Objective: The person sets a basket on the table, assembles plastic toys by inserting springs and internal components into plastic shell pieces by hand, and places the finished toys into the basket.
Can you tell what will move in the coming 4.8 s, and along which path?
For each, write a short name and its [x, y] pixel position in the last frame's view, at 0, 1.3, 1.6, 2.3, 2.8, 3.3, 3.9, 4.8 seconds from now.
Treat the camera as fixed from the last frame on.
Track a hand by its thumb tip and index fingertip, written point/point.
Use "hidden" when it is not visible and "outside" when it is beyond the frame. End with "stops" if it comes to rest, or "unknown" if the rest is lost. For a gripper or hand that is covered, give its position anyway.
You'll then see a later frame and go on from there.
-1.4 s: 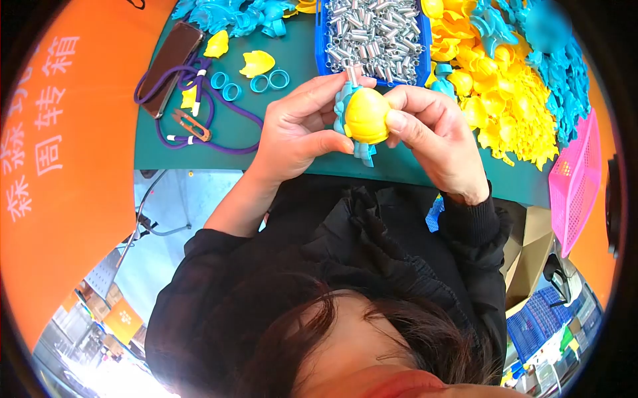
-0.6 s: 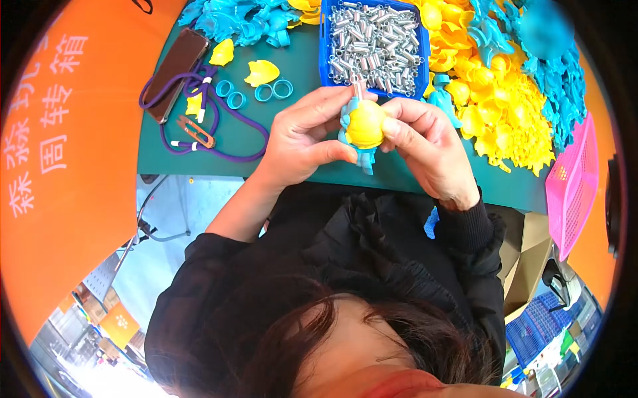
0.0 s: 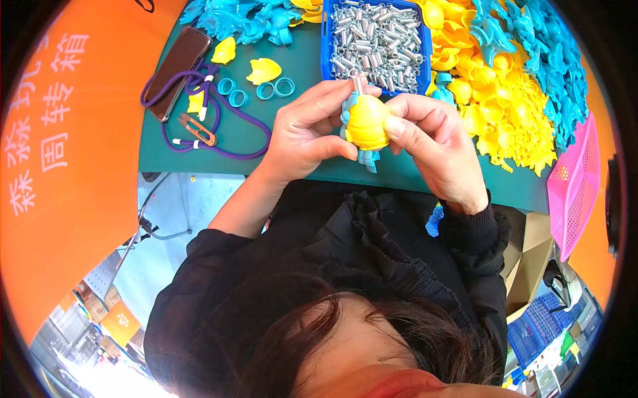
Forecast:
blue toy shell with spring: [358, 129] [352, 128] [352, 113] [368, 84] [393, 101] [440, 136] [430, 139] [429, 141]
yellow toy belly piece: [367, 122] [362, 121] [361, 116] [357, 109] [375, 116] [429, 132] [417, 133] [417, 131]
small yellow spike strip: hidden hidden hidden hidden [498, 161] [457, 118] [444, 114] [432, 117]
left hand: [352, 170]/[357, 79] [351, 160]/[352, 82] [357, 144]/[352, 77] [358, 114]/[350, 68] [372, 114]/[382, 90] [424, 119]/[434, 120] [411, 118]/[426, 125] [407, 110]/[426, 131]
right hand: [388, 122]/[374, 129] [383, 121]/[368, 128] [374, 127]/[367, 121] [435, 130]/[440, 111] [505, 167]/[508, 164] [469, 132]/[473, 123] [453, 123]/[457, 100] [441, 127]/[443, 118]

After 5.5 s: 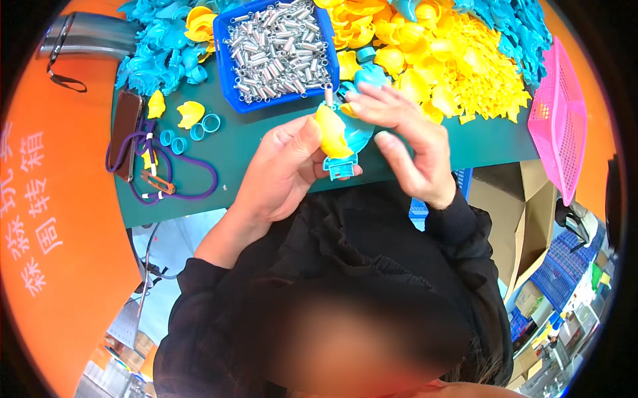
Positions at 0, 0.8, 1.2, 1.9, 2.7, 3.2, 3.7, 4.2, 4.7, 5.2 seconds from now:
blue toy shell with spring: [351, 137] [289, 132] [324, 143] [331, 147] [307, 118] [280, 109] [275, 103] [299, 115] [300, 131] [304, 129]
yellow toy belly piece: [332, 132] [268, 138] [307, 137] [319, 135] [293, 129] [267, 123] [273, 126] [308, 135] [322, 145] [325, 144]
small yellow spike strip: [350, 109] [334, 109] [328, 116] [330, 118] [301, 99] [269, 92] [266, 86] [300, 91] [311, 97] [313, 97]
blue toy shell half: [369, 78] [369, 78] [369, 78] [369, 78] [371, 86] [350, 126] [330, 123] [361, 115] [360, 109] [355, 113]
left hand: [310, 119]/[346, 121] [245, 129]/[284, 118] [285, 126]/[322, 131] [293, 119]/[331, 129] [286, 131]/[303, 103] [262, 131]/[273, 100] [288, 147]/[262, 87] [317, 161]/[288, 94] [323, 169]/[293, 103] [327, 175]/[297, 103]
right hand: [379, 133]/[361, 109] [345, 114]/[346, 105] [345, 122]/[339, 112] [364, 138]/[343, 122] [371, 101]/[373, 71] [377, 144]/[352, 125] [346, 149]/[332, 120] [376, 128]/[366, 99] [376, 124]/[373, 99] [375, 130]/[370, 104]

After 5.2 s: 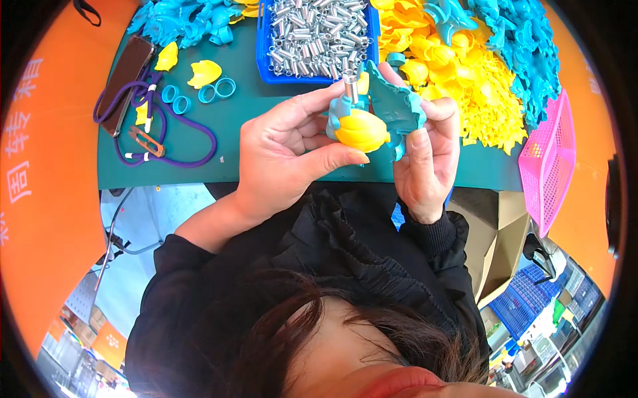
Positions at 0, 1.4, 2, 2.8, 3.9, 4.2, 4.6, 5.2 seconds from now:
blue toy shell with spring: [344, 111] [349, 112] [347, 110] [354, 109] [351, 120] [361, 105] [344, 121] [347, 123]
yellow toy belly piece: [362, 130] [359, 118] [354, 111] [363, 115] [360, 127] [366, 104] [349, 118] [350, 119]
blue toy shell half: [396, 109] [377, 106] [372, 104] [380, 104] [375, 116] [384, 106] [359, 102] [362, 103]
left hand: [358, 161]/[341, 85] [345, 139]/[335, 81] [331, 108]/[340, 84] [348, 125]/[347, 74] [338, 123]/[343, 83] [343, 113]/[338, 66] [343, 151]/[341, 77] [347, 152]/[342, 79]
right hand: [417, 129]/[416, 105] [386, 126]/[388, 106] [374, 125]/[380, 105] [385, 127]/[389, 106] [368, 150]/[383, 115] [355, 146]/[381, 85] [363, 148]/[375, 107] [360, 154]/[378, 107]

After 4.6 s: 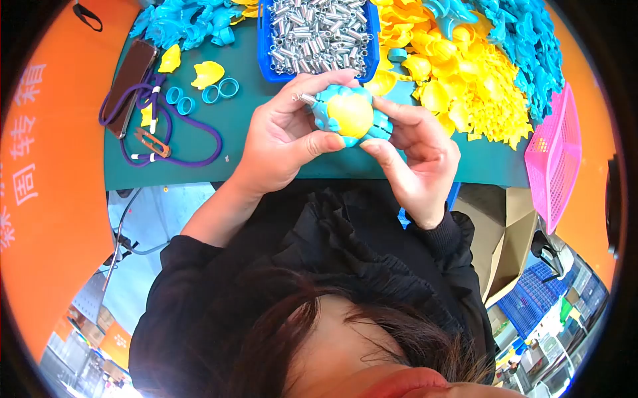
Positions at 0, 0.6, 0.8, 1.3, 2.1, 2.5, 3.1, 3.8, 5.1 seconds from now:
blue toy shell with spring: [345, 117] [348, 119] [347, 121] [347, 121] [352, 131] [369, 105] [359, 91] [356, 125] [356, 121]
small yellow spike strip: hidden hidden hidden hidden [351, 129] [374, 97] hidden hidden hidden
blue toy shell half: [359, 98] [361, 98] [360, 98] [357, 99] [352, 122] [368, 93] [366, 79] [371, 125] [361, 109]
left hand: [344, 147]/[341, 73] [348, 147]/[342, 75] [347, 156]/[343, 79] [348, 149]/[342, 82] [360, 147]/[357, 97] [375, 133]/[362, 68] [358, 99]/[343, 49] [351, 105]/[362, 77] [356, 139]/[342, 64]
right hand: [366, 144]/[376, 102] [363, 150]/[379, 102] [362, 151]/[381, 105] [350, 153]/[368, 88] [372, 142]/[379, 111] [398, 108]/[397, 89] [362, 129]/[391, 59] [360, 152]/[371, 86] [364, 155]/[392, 105]

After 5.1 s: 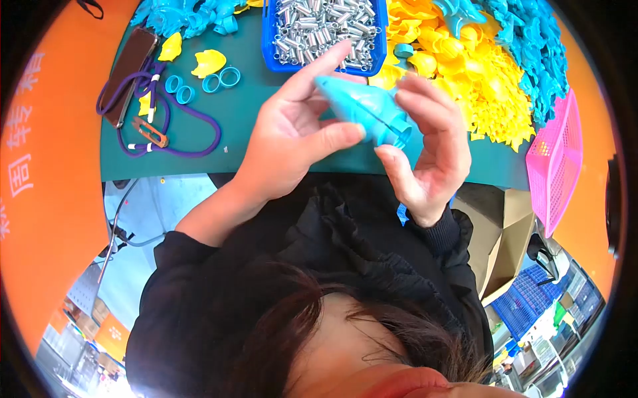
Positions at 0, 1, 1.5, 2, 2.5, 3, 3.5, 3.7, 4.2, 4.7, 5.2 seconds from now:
blue toy shell with spring: [363, 113] [354, 138] [351, 123] [384, 125] [328, 100] [327, 95] [332, 102] [339, 108] [442, 112] [553, 179] hidden
small yellow spike strip: hidden hidden [338, 125] [397, 122] [316, 73] [294, 95] [301, 102] hidden hidden hidden hidden
blue toy shell half: [369, 101] [360, 125] [356, 114] [385, 113] [334, 95] [330, 89] [335, 96] [342, 101] [445, 106] [553, 179] hidden
blue plastic ring: [404, 51] [404, 51] [404, 51] [404, 51] [410, 51] [412, 56] [395, 100] [387, 112] [463, 116] hidden hidden
left hand: [363, 132]/[350, 55] [369, 177]/[366, 115] [364, 148]/[357, 63] [375, 158]/[372, 87] [326, 103]/[331, 69] [322, 107]/[328, 66] [323, 112]/[333, 75] [324, 110]/[340, 82] [325, 98]/[336, 57] outside/[465, 360] [176, 62]/[160, 46]
right hand: [369, 149]/[400, 99] [374, 158]/[389, 128] [362, 163]/[377, 98] [377, 148]/[386, 99] [418, 58]/[421, 47] [416, 61]/[420, 59] [393, 112]/[394, 82] [390, 127]/[389, 101] [463, 137]/[475, 122] [564, 169]/[567, 167] [497, 118]/[497, 108]

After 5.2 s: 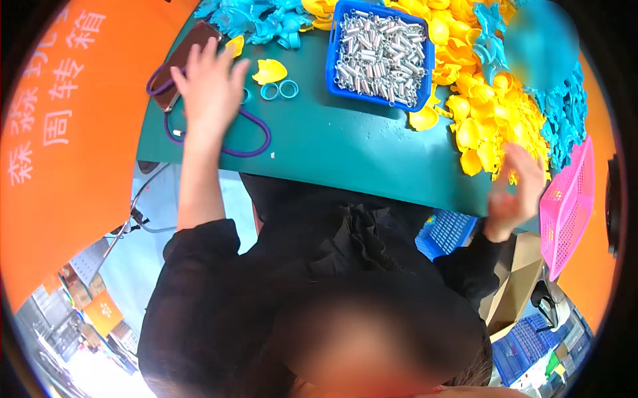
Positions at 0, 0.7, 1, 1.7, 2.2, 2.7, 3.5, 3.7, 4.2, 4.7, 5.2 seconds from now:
blue tray of metal springs: [380, 57] [380, 57] [380, 57] [380, 57] [380, 57] [380, 57] [366, 53] [362, 51] [359, 54] [358, 62] [359, 49]
wide yellow shell piece: [269, 72] [311, 91] [314, 93] [416, 133] [423, 135] hidden hidden hidden hidden hidden hidden
small yellow plastic piece: [202, 96] [200, 95] [186, 97] [316, 116] [349, 145] hidden hidden hidden hidden hidden hidden
blue plastic ring: [269, 92] [277, 109] [288, 120] [418, 157] stops
blue plastic ring: [244, 97] [244, 97] [244, 97] hidden hidden hidden [298, 39] hidden hidden hidden hidden
blue plastic ring: [232, 83] [232, 83] [232, 83] hidden hidden hidden [284, 47] hidden hidden hidden hidden
purple lanyard cord: [227, 124] [227, 124] [227, 124] [227, 124] [227, 124] [227, 124] [227, 124] [227, 124] [227, 124] [227, 124] [244, 105]
left hand: [240, 64]/[226, 45] [209, 97]/[200, 82] [186, 100]/[182, 84] [318, 122]/[311, 83] [312, 93]/[306, 60] [296, 49]/[302, 36] [298, 48]/[297, 39] [290, 46]/[288, 38] [397, 85]/[397, 77] [415, 116]/[424, 107] [295, 60]/[303, 32]
right hand: [516, 162]/[517, 153] [302, 142]/[282, 101] [307, 140]/[294, 110] [404, 147]/[407, 129] [336, 165]/[328, 133] [406, 138]/[411, 125] [397, 101]/[416, 74] [399, 99]/[411, 73] [425, 124]/[431, 107] [288, 186]/[276, 167] [330, 138]/[324, 118]

